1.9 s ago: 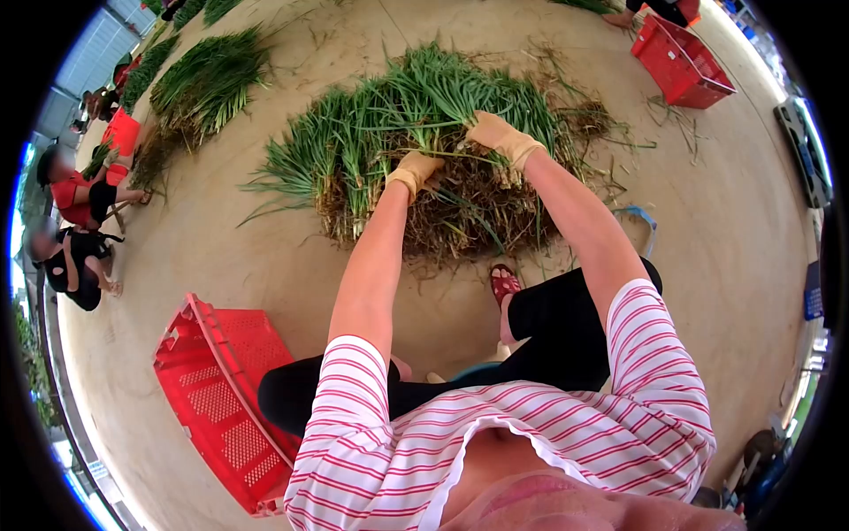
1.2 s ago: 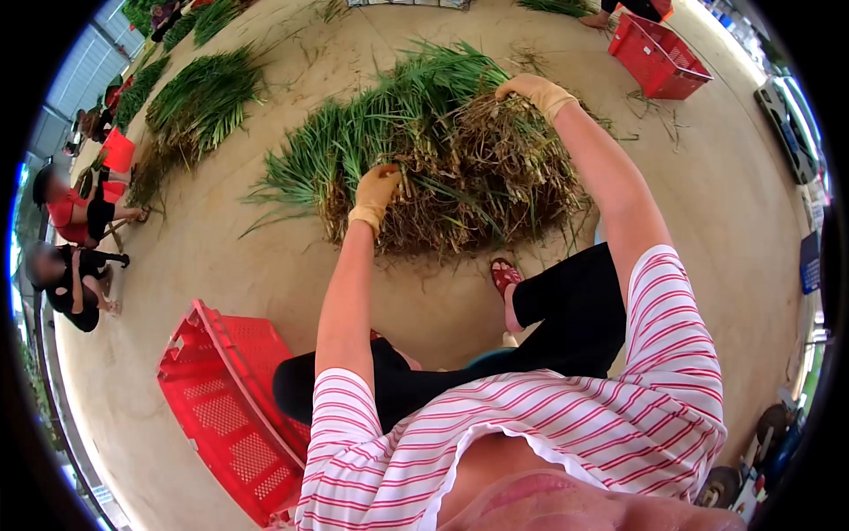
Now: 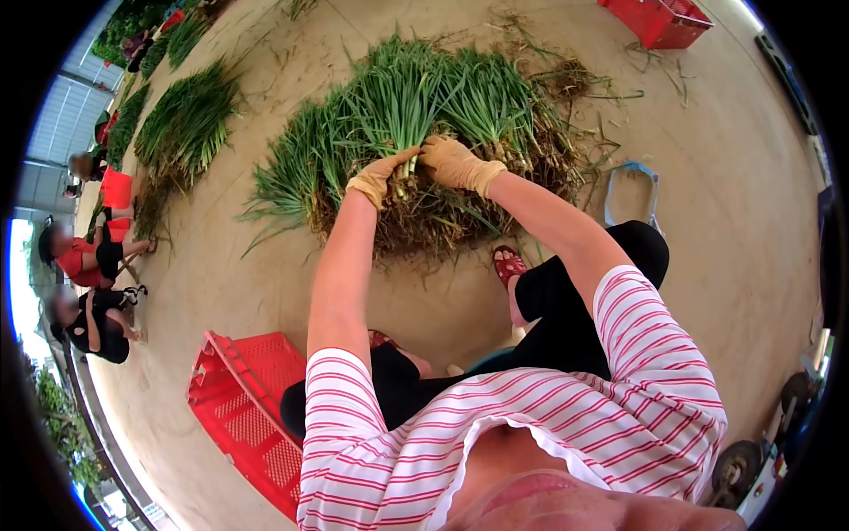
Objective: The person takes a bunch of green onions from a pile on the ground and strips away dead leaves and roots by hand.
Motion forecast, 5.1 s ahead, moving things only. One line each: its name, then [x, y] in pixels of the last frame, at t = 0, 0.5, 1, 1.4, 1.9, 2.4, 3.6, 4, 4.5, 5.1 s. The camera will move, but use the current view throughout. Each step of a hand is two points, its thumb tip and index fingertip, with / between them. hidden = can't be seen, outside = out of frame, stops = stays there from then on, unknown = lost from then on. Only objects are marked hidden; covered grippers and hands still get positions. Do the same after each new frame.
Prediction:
bunch of green onions: [409, 117] [389, 112] [392, 116] [367, 129] [199, 156] [270, 223] [321, 321] [267, 355] stops
left hand: [414, 148]/[416, 159] [384, 145]/[384, 150] [382, 144]/[388, 148] [353, 165]/[358, 173] [175, 219]/[185, 209] [293, 285]/[299, 274] [324, 302]/[320, 294] [193, 371]/[195, 359] stops
right hand: [428, 171]/[425, 162] [421, 164]/[420, 147] [400, 163]/[397, 145] [423, 175]/[411, 160] [419, 150]/[426, 120] [331, 250]/[320, 229] [370, 346]/[353, 319] [475, 231]/[445, 245] [426, 237]/[418, 249] [368, 342]/[366, 320]

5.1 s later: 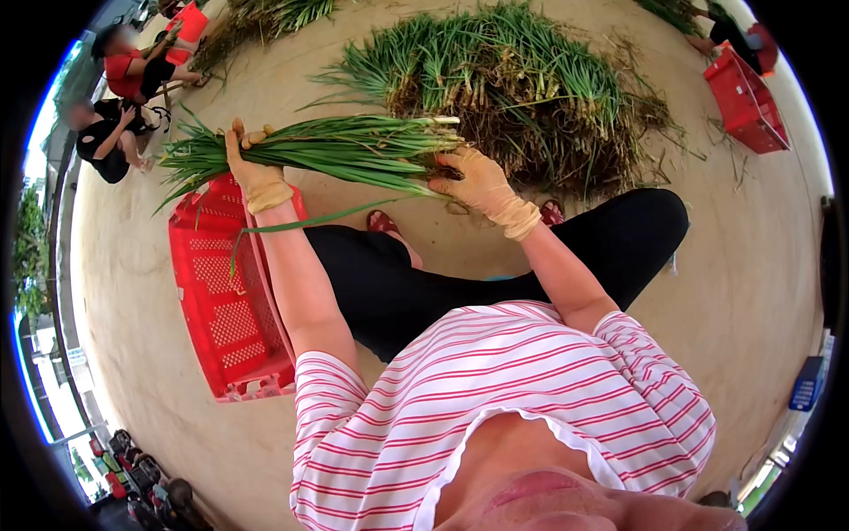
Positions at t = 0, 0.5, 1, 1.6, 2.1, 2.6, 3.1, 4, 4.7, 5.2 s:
left hand: [228, 133]/[237, 124] [238, 137]/[247, 131] [239, 139]/[245, 135] [219, 149]/[227, 139] [226, 138]/[235, 131] [279, 106]/[294, 101] [228, 134]/[240, 127] [236, 133]/[244, 130] [232, 131]/[242, 125] [267, 115]/[280, 108]
right hand: [435, 174]/[438, 160] [487, 142]/[490, 152] [424, 151]/[415, 149] [445, 142]/[438, 140] [507, 150]/[498, 151] [368, 149]/[356, 158] [469, 133]/[467, 134] [454, 138]/[450, 144] [509, 112]/[495, 131] [421, 107]/[406, 116]

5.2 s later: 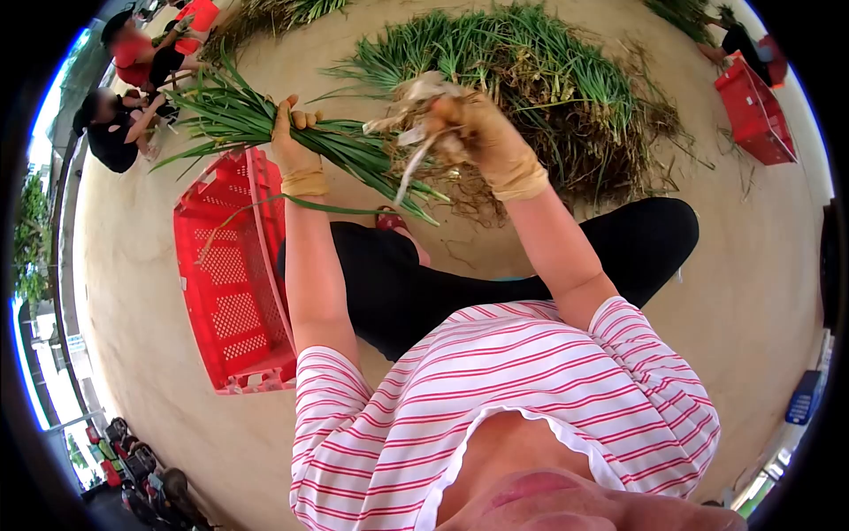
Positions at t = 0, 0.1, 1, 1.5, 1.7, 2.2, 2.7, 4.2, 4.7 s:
bunch of green onions: [318, 135] [318, 136] [334, 133] [321, 129] [322, 130] [363, 111] [362, 114] [321, 135] [312, 134]
left hand: [280, 106]/[293, 99] [280, 105]/[293, 98] [297, 98]/[311, 92] [303, 95]/[315, 93] [297, 93]/[310, 89] [342, 78]/[353, 75] [365, 87]/[366, 78] [267, 107]/[269, 101] [249, 116]/[256, 121]
right hand: [444, 106]/[428, 113] [463, 117]/[449, 121] [414, 166]/[421, 143] [471, 109]/[442, 116] [471, 188]/[478, 172] [391, 148]/[391, 112] [391, 157]/[377, 137] [483, 150]/[481, 151] [494, 165]/[490, 174]

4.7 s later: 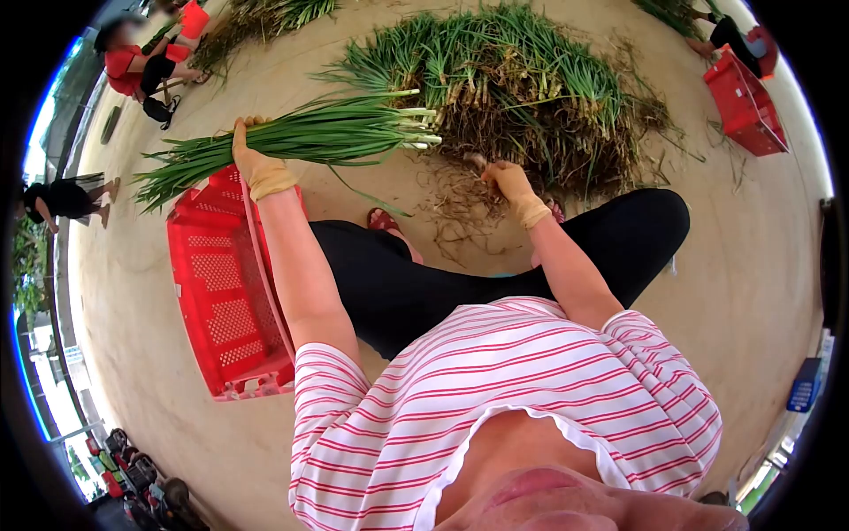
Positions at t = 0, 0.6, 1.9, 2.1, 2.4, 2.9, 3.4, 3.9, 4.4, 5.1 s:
bunch of green onions: [302, 137] [306, 139] [303, 137] [318, 132] [351, 125] [339, 135] [344, 132] [340, 126] [335, 122] [362, 118]
left hand: [240, 121]/[247, 125] [262, 114]/[263, 114] [252, 119]/[256, 120] [281, 103]/[285, 106] [318, 85]/[325, 77] [302, 93]/[303, 96] [305, 92]/[308, 95] [311, 88]/[311, 90] [316, 88]/[313, 92] [327, 81]/[334, 76]
right hand: [484, 163]/[480, 173] [433, 177]/[432, 172] [503, 209]/[508, 186] [422, 175]/[425, 109] [409, 148]/[395, 126] [436, 174]/[432, 159] [468, 116]/[466, 110] [417, 180]/[417, 178] [471, 181]/[477, 132] [408, 129]/[411, 97]

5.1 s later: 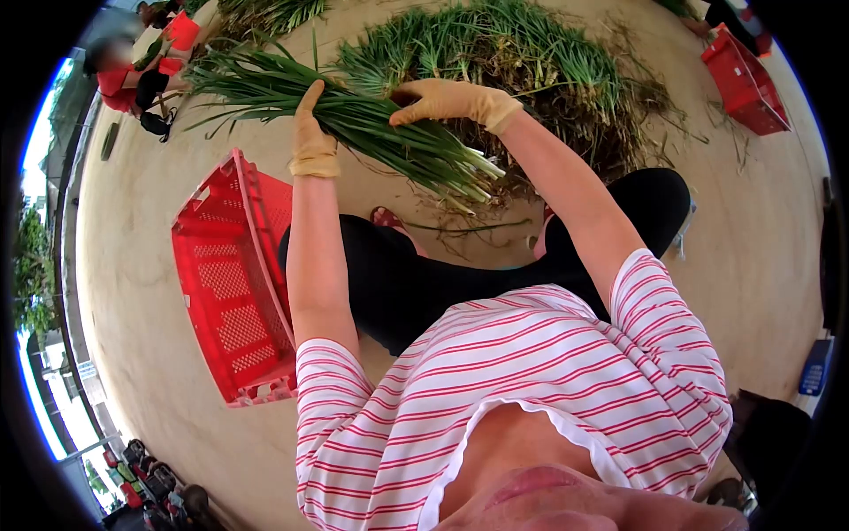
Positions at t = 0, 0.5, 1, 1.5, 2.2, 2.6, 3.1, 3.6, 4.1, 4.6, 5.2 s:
bunch of green onions: [356, 119] [354, 119] [344, 123] [352, 123] [350, 124] [355, 123] [331, 132] [313, 136] stops
left hand: [317, 84]/[324, 79] [329, 91]/[337, 84] [322, 91]/[329, 85] [339, 117]/[329, 86] [328, 92]/[335, 87] [339, 92]/[346, 83] [300, 129]/[284, 98] [268, 131]/[254, 116] [271, 124]/[263, 114] [250, 123]/[258, 114] [246, 127]/[254, 120]
right hand: [401, 127]/[403, 94] [389, 121]/[388, 111] [392, 146]/[396, 139] [416, 149]/[407, 146] [426, 131]/[431, 122] [384, 117]/[387, 109] [479, 143]/[479, 138] [475, 133]/[467, 135] [435, 135]/[429, 141] [435, 125]/[429, 123] [470, 96]/[458, 101]

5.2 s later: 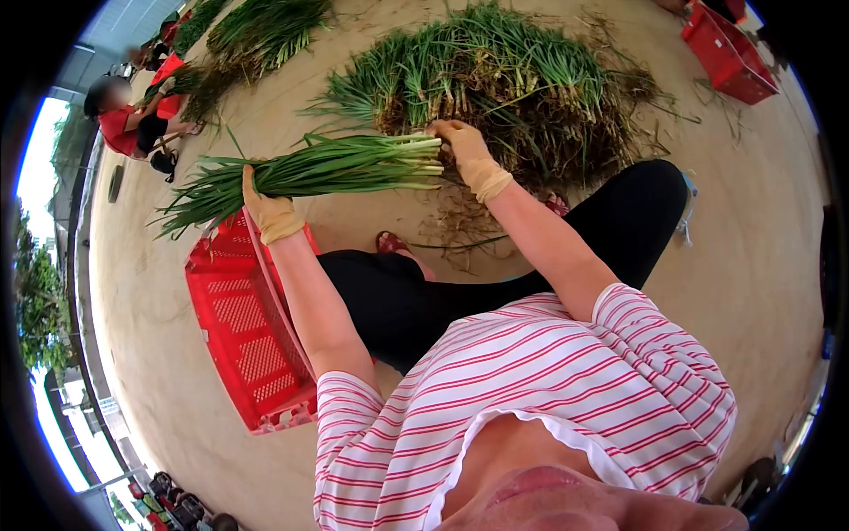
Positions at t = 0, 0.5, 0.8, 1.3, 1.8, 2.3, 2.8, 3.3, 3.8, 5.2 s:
bunch of green onions: [308, 170] [297, 171] [306, 170] [297, 166] [301, 162] [304, 163] [293, 175] [290, 175] stops
left hand: [243, 170]/[250, 162] [248, 164]/[254, 156] [267, 168]/[258, 158] [240, 171]/[246, 161] [243, 164]/[249, 158] [242, 174]/[249, 167] [230, 183]/[235, 179] [232, 185]/[235, 181] [245, 173]/[250, 167] [247, 169]/[239, 165]
right hand: [450, 116]/[439, 122] [414, 152]/[408, 157] [441, 138]/[437, 149] [428, 137]/[428, 141] [407, 139]/[406, 148] [432, 135]/[424, 142] [444, 155]/[441, 147] [500, 207]/[505, 197] [342, 243]/[357, 258] [489, 226]/[491, 210]

